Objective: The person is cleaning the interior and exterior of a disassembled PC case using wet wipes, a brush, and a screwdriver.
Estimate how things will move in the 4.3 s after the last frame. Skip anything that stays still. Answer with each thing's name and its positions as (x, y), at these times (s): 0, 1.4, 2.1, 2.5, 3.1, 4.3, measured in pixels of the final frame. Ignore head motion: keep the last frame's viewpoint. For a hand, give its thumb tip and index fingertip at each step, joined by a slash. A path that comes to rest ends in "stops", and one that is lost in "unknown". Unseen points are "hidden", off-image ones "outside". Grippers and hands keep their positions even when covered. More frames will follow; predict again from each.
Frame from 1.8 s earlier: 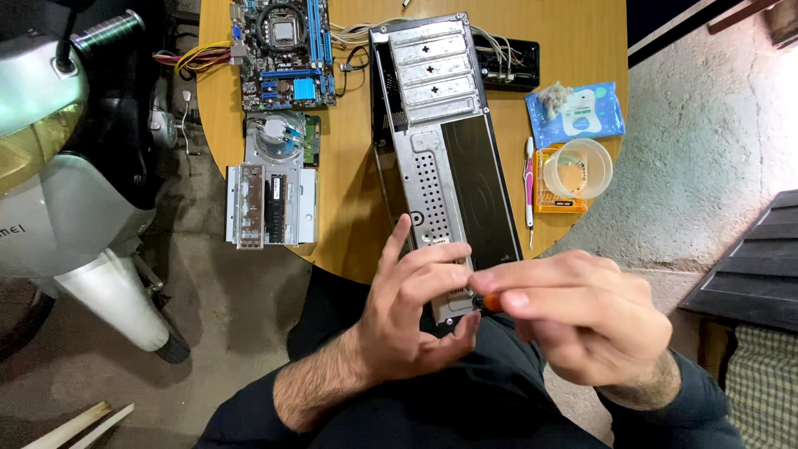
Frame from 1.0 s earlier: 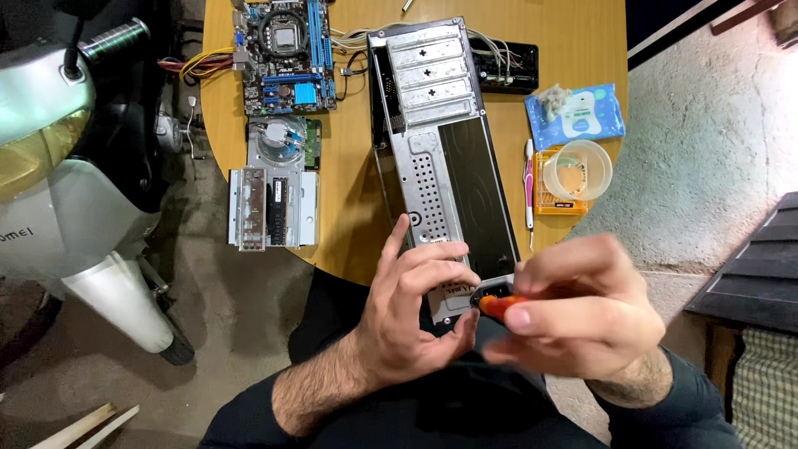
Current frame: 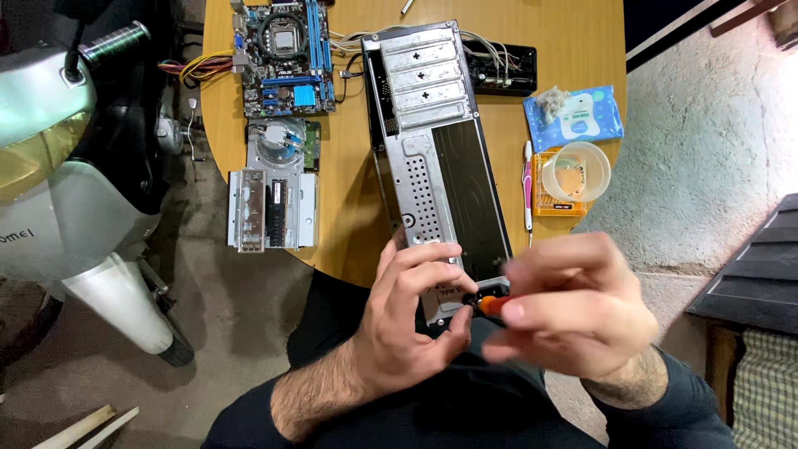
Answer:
metal PC case: (436, 175) (457, 170) (454, 162) (458, 158) (458, 158) (444, 153)
small orange screwdriver: (494, 306) hidden hidden hidden (478, 215) (515, 233)
black power socket: (489, 297) (489, 297) (489, 294) (496, 294) (490, 292) (424, 294)
left hand: (467, 304)/(455, 273) (482, 331)/(457, 302) (499, 300)/(492, 282) (502, 304)/(487, 303) (491, 314)/(471, 326) (463, 305)/(440, 280)
right hand: (488, 348)/(512, 310) (521, 361)/(508, 354) (512, 203)/(511, 192) (497, 202)/(501, 191) (470, 217)/(474, 199) (443, 309)/(448, 251)

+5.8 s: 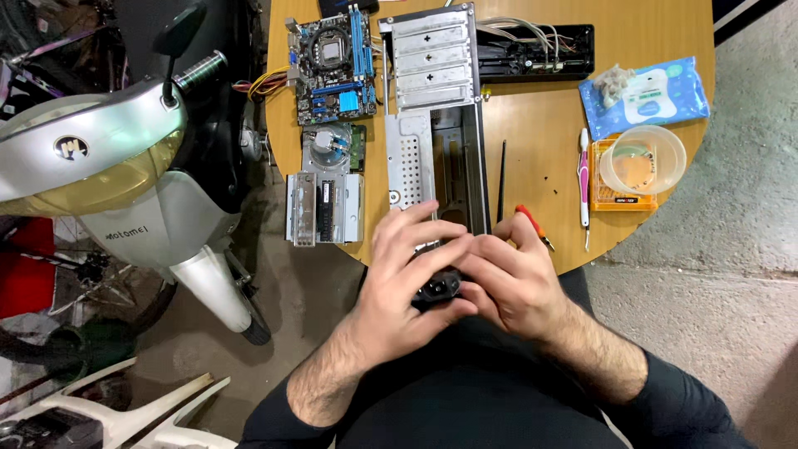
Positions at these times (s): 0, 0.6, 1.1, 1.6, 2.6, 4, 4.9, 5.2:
metal PC case: (434, 150) (438, 158) (445, 153) (443, 153) (457, 155) (447, 156) (457, 154) (462, 155)
black power socket: (438, 288) (423, 275) (413, 267) (404, 260) hidden (389, 278) (434, 268) (447, 259)
long black-handled paintbrush: (501, 190) (501, 190) (501, 190) (501, 190) (545, 226) (517, 332) (469, 345) (469, 337)
left hand: (470, 305)/(467, 240) (436, 290)/(457, 262) (425, 264)/(446, 260) (395, 269)/(428, 246) (388, 250)/(453, 239) (366, 285)/(399, 261) (475, 304)/(430, 231) (465, 271)/(441, 252)
right hand: (463, 289)/(452, 257) (469, 300)/(458, 255) (501, 221)/(507, 212) (496, 219)/(499, 209) (535, 232)/(536, 227) (441, 271)/(487, 287) (437, 266)/(434, 255) (461, 260)/(467, 241)

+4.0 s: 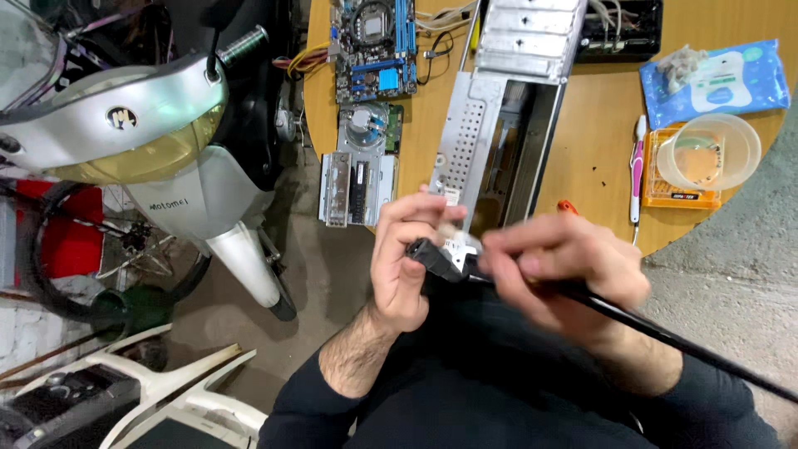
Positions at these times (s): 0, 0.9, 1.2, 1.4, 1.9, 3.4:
metal PC case: (505, 131) (516, 130) (521, 131) (523, 135) (539, 139) (484, 132)
black power socket: (431, 258) (481, 251) (495, 243) (506, 249) (541, 250) (514, 223)
long black-handled paintbrush: (623, 317) (553, 309) (551, 305) (562, 307) (601, 297) (579, 285)
left hand: (408, 263)/(441, 242) (521, 292)/(478, 212) (513, 257)/(489, 235) (511, 264)/(495, 236) (538, 278)/(517, 212) (506, 238)/(525, 200)
right hand: (488, 254)/(540, 274) (486, 248)/(483, 237) (511, 245)/(517, 226) (538, 250)/(539, 236) (574, 240)/(565, 233) (529, 239)/(530, 217)

